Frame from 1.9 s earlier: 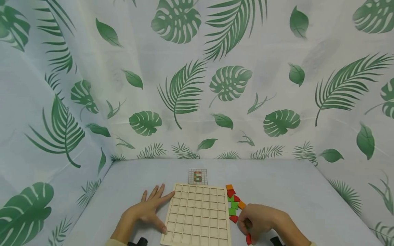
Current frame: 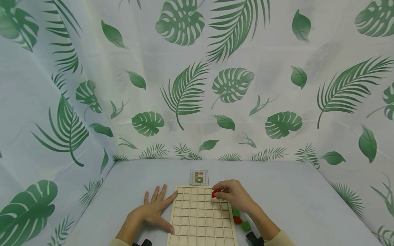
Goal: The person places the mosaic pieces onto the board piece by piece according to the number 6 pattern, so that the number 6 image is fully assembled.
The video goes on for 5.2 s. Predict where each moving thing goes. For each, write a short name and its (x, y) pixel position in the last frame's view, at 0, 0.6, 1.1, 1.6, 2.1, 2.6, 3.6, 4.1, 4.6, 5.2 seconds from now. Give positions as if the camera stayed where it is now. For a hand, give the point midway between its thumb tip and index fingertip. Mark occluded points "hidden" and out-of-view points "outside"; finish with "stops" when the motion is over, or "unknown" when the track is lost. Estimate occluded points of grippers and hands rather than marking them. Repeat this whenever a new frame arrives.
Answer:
red quarter-circle mosaic piece: (214, 194) (201, 193) (196, 194) (194, 194) stops
right hand: (219, 192) (207, 191) (203, 191) (201, 191) (200, 195) (200, 197) (203, 194) (221, 179) (232, 180) (235, 183)

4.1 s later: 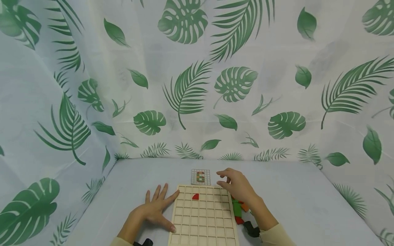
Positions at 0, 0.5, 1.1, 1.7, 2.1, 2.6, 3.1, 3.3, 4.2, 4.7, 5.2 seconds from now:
orange square mosaic piece: (232, 188) (232, 188) (232, 188) (232, 189) (232, 187) (229, 184) (219, 185) (215, 185) (204, 191) (203, 193) (202, 197)
right hand: (223, 179) (234, 180) (237, 183) (238, 187) (237, 188) (235, 183) (225, 185) (221, 185) (209, 191) (207, 193) (208, 196)

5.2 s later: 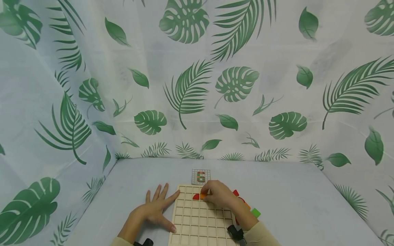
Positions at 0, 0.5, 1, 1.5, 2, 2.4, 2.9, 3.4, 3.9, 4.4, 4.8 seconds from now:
right hand: (208, 196) (208, 197) (208, 197) (215, 189) (230, 188) (239, 191) (243, 198) (245, 198) stops

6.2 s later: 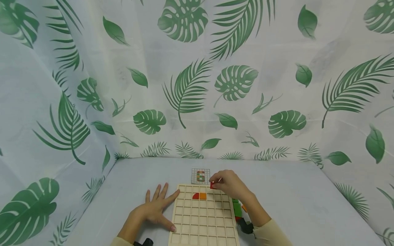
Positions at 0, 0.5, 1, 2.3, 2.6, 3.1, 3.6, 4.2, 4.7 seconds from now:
red quarter-circle mosaic piece: (213, 185) (210, 190) (210, 193) (209, 197) stops
right hand: (218, 184) (215, 187) (214, 191) (214, 197) (215, 197) (223, 191) (236, 190) (247, 194) (254, 203)

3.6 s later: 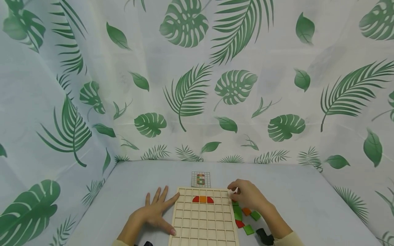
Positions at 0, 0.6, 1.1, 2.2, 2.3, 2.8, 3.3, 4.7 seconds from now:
green square mosaic piece: (255, 215) (255, 215) (255, 215) (256, 215) (256, 215) (251, 209) (236, 194) (201, 195)
right hand: (235, 192) (247, 197) (254, 206) (262, 215) (262, 215) (258, 208) (242, 193) (205, 192)

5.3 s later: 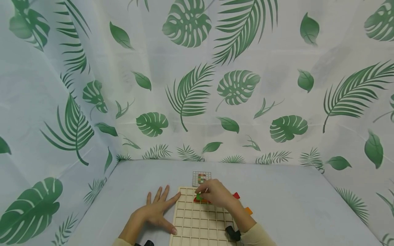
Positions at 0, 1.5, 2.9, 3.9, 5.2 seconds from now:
green square mosaic piece: (199, 197) (196, 205) stops
right hand: (204, 194) (201, 203) (205, 199) (233, 192) (249, 209)

